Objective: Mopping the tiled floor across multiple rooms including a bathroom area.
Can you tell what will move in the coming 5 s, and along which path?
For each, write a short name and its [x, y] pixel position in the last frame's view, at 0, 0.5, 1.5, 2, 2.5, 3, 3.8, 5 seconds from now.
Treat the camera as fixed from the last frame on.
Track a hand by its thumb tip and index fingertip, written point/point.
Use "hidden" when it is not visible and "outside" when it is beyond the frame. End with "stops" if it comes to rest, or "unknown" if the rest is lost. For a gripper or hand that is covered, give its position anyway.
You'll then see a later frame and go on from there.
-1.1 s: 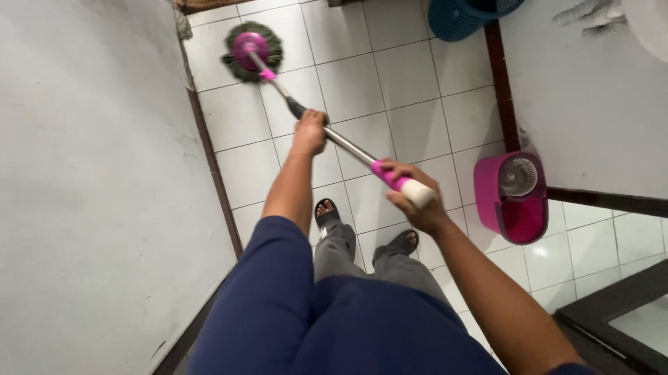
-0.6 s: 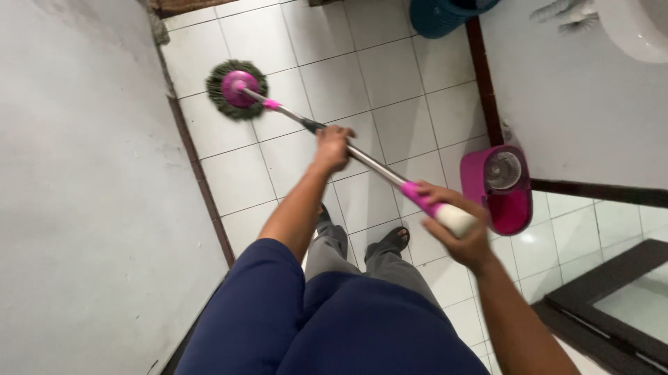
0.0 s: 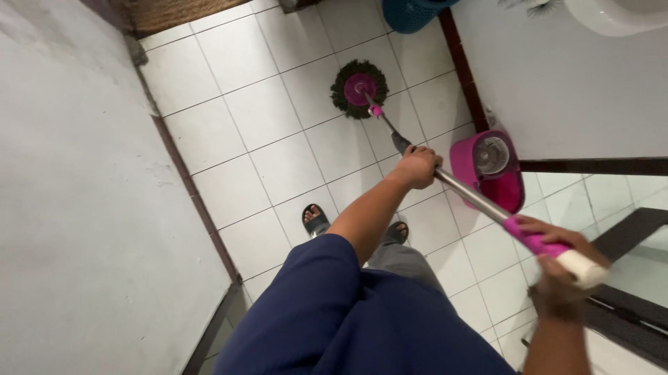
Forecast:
pink spin mop with metal handle: [401, 143] [290, 184] [565, 143] [470, 183] [314, 266] [464, 255] [527, 262] [428, 248]
left hand: [433, 175]/[438, 170] [332, 194]/[336, 185] [549, 181]/[559, 176] [486, 198]/[491, 189] [343, 249]/[341, 239] [477, 244]/[480, 237] [544, 261]/[542, 258] [436, 227]/[437, 216]
right hand: [547, 242]/[539, 242] [446, 226]/[439, 215] outside outside [454, 334]/[445, 324] [642, 358]/[642, 349] outside outside

